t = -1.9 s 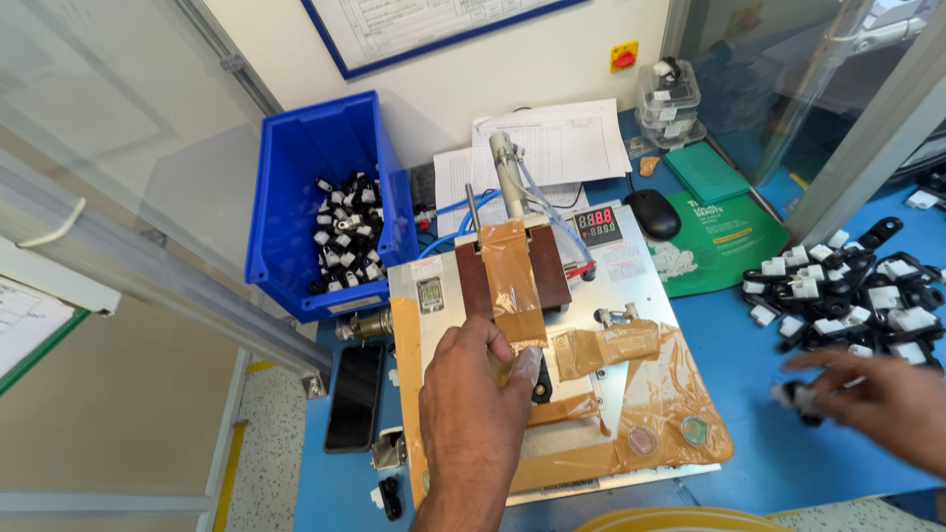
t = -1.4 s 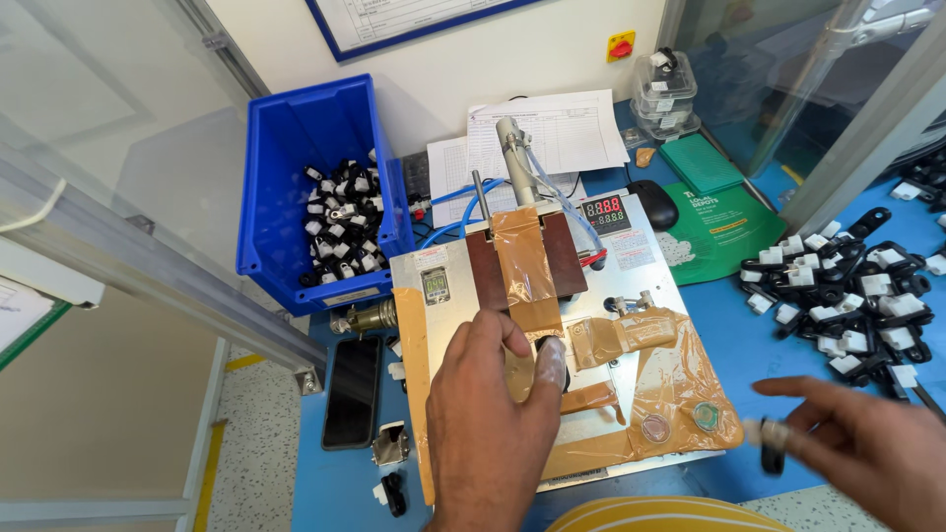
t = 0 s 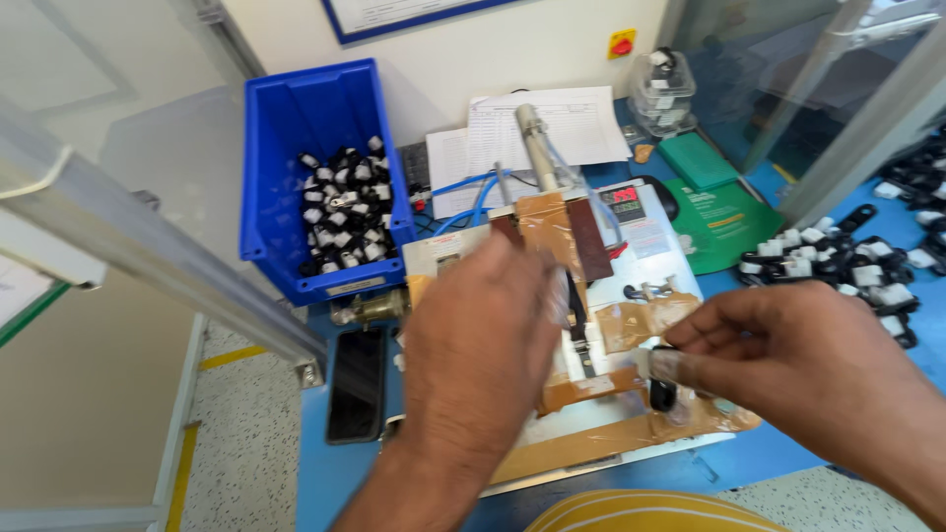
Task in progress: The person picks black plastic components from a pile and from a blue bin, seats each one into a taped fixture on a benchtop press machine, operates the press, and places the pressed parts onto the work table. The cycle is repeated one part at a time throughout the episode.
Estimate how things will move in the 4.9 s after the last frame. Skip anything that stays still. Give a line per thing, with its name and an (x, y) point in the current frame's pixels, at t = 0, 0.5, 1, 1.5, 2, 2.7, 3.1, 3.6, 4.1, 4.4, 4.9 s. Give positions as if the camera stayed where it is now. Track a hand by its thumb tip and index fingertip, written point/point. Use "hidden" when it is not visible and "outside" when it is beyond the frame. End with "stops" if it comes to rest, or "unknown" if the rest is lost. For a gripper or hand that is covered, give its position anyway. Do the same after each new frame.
black plastic part with white connector: (571, 300) (449, 387) hidden hidden hidden hidden hidden hidden hidden hidden hidden
black plastic part with white connector: (659, 377) (576, 350) (583, 348) stops
left hand: (556, 296)/(540, 281) (441, 382)/(425, 369) (297, 152)/(262, 130) (540, 390)/(523, 361) (607, 369)/(591, 340) (605, 359)/(582, 335) (576, 331)/(538, 326) (562, 340)/(516, 351) (551, 351)/(508, 356) (550, 350)/(511, 355) (551, 342)/(504, 348)
right hand: (674, 371)/(685, 356) (564, 335)/(579, 323) (726, 432)/(745, 388) (742, 521)/(747, 414) (749, 505)/(732, 412) (740, 462)/(709, 398) (761, 451)/(760, 399) (799, 425)/(797, 398) (787, 407)/(786, 379) (790, 356)/(793, 335) (767, 275)/(794, 263)

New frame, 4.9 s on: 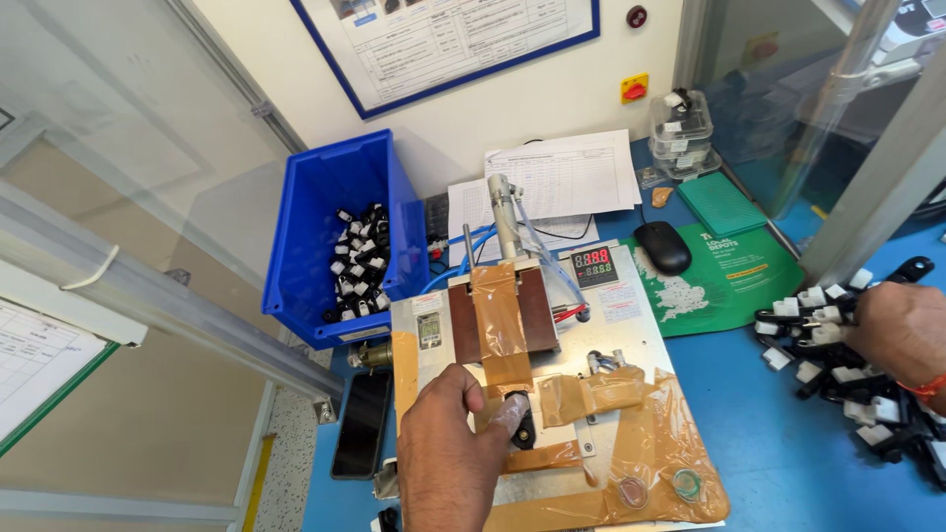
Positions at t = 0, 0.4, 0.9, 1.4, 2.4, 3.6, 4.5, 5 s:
black plastic part with white connector: (522, 423) (522, 423) (522, 423) (522, 423) (547, 410) hidden hidden hidden
black plastic part with white connector: hidden (863, 331) (808, 470) outside outside (517, 422) stops
left hand: (520, 407)/(467, 412) (570, 440)/(535, 440) (540, 448)/(513, 438) (524, 459)/(498, 443) (549, 417)/(537, 397) (325, 297)/(304, 278) (545, 450)/(535, 405) (556, 449)/(542, 405)
right hand: (815, 332)/(851, 319) (851, 331)/(842, 309) (883, 491)/(834, 446) outside/(739, 483) (785, 529)/(771, 489) outside/(785, 494) outside/(739, 478) outside/(725, 479)

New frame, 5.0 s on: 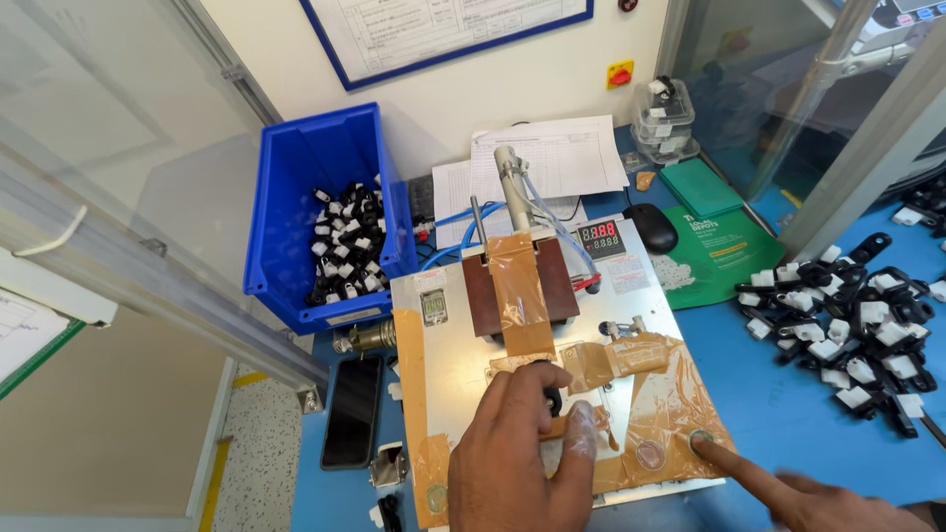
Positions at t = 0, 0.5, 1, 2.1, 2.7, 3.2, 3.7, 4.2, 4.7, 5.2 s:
black plastic part with white connector: (548, 392) (548, 392) (548, 392) (548, 392) (548, 392) (548, 392) (548, 392) (556, 385) (408, 355) (402, 383)
black plastic part with white connector: hidden hidden hidden (787, 282) (769, 490) (796, 522) outside outside (564, 386) (580, 388)
left hand: (578, 415)/(560, 374) (545, 379)/(502, 372) (534, 373)/(480, 382) (533, 376)/(497, 369) (544, 392)/(500, 391) (541, 394)/(509, 375) (552, 391)/(530, 364) (557, 390)/(537, 381) (419, 358)/(401, 343) (396, 367)/(384, 361)
right hand: (760, 516)/(707, 445) (780, 487)/(776, 448) (807, 465)/(813, 437) (780, 296)/(790, 276) (767, 485)/(756, 434) (775, 511)/(739, 420) outside/(797, 516) outside (566, 383)/(582, 360) (577, 380)/(592, 364)

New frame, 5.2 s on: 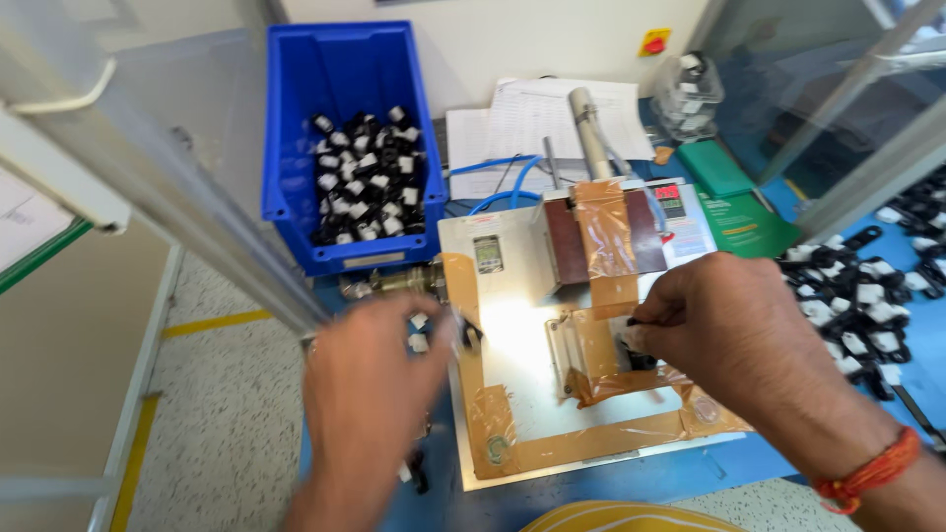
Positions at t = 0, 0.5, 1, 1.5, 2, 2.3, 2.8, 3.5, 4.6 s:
black plastic part with white connector: (637, 344) (737, 509) (752, 521) (699, 387) (638, 345) (630, 343) (630, 341) (638, 338) (638, 338)
left hand: (448, 313)/(427, 307) (300, 56)/(300, 53) (490, 417)/(458, 406) (508, 468)/(458, 464) (501, 468)/(459, 469) (502, 466)/(457, 468) (486, 356)/(442, 351) (530, 380)/(485, 366) (601, 335)/(557, 313)
right hand: (637, 337)/(647, 323) (727, 499)/(744, 434) (751, 527)/(728, 417) (709, 395)/(725, 374) (645, 344)/(658, 330) (629, 342)/(639, 326) (616, 337)/(634, 322) (732, 529)/(745, 418) (726, 480)/(698, 418)

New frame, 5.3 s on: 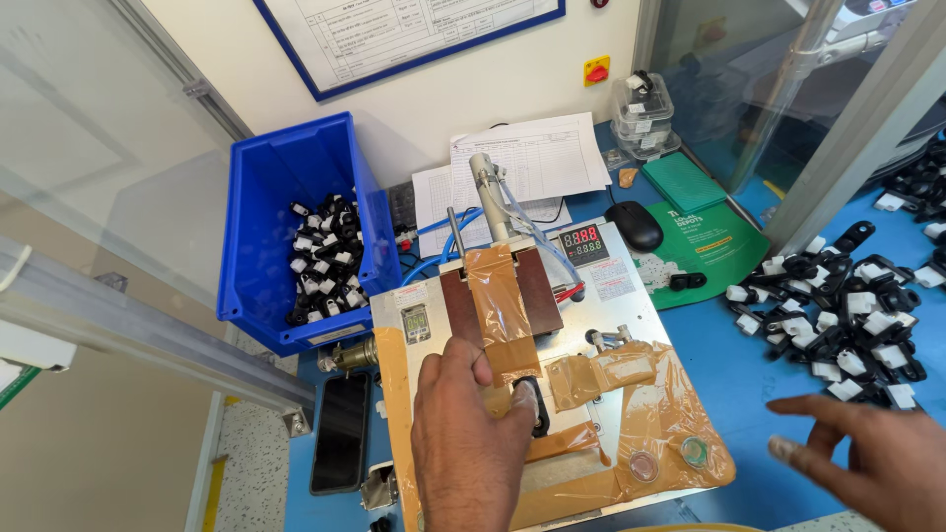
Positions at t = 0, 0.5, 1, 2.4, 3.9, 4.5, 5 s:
black plastic part with white connector: (534, 406) (534, 406) (534, 406) (534, 406) (565, 405) (406, 260) hidden
black plastic part with white connector: hidden hidden (794, 262) (757, 522) outside (721, 478) (632, 423)
left hand: (529, 396)/(486, 382) (519, 397)/(480, 379) (518, 397)/(488, 381) (548, 403)/(529, 366) (556, 412)/(546, 389) (400, 257)/(383, 235) (396, 423)/(363, 409)
right hand: (777, 449)/(782, 412) (791, 276)/(805, 279) (779, 245)/(779, 259) (785, 509)/(766, 480) outside/(708, 449) (722, 482)/(731, 449) (652, 428)/(663, 401)

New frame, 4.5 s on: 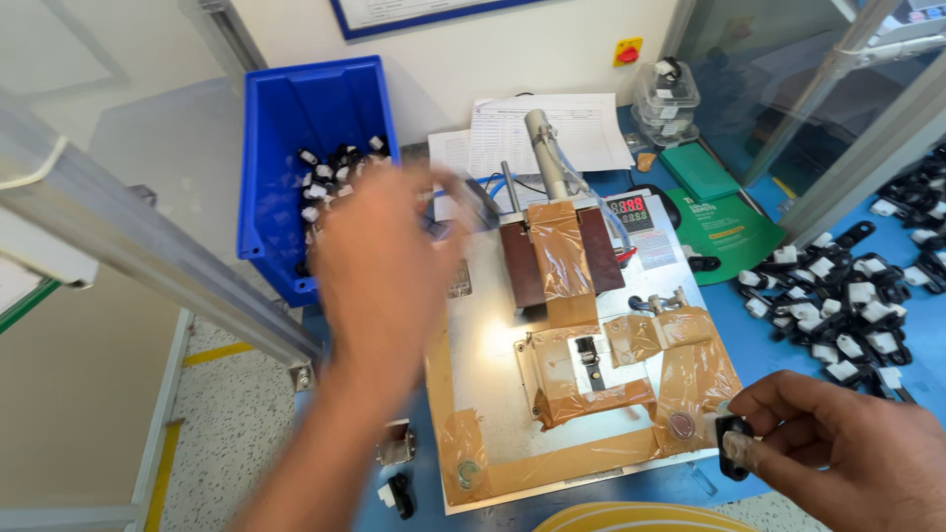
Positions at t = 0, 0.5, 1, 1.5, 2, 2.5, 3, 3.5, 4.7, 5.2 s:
black plastic part with white connector: (730, 445) (654, 390) (593, 365) (591, 362) stops
left hand: (463, 203)/(444, 178) (417, 380)/(380, 365) (493, 483)/(455, 493) (489, 476)/(442, 486) (471, 421)/(435, 448) (475, 422)/(444, 430) (491, 469)/(450, 466) (471, 442)/(432, 451) (483, 418)/(446, 417) (547, 383)/(510, 379)
right hand: (733, 448)/(739, 419) (679, 394)/(687, 370) (616, 362)/(631, 339) (597, 354)/(613, 335) (597, 352)/(607, 331) (592, 350)/(610, 329) (591, 351)/(608, 335) (595, 347)/(612, 328) (749, 508)/(752, 418) (737, 514)/(722, 420)

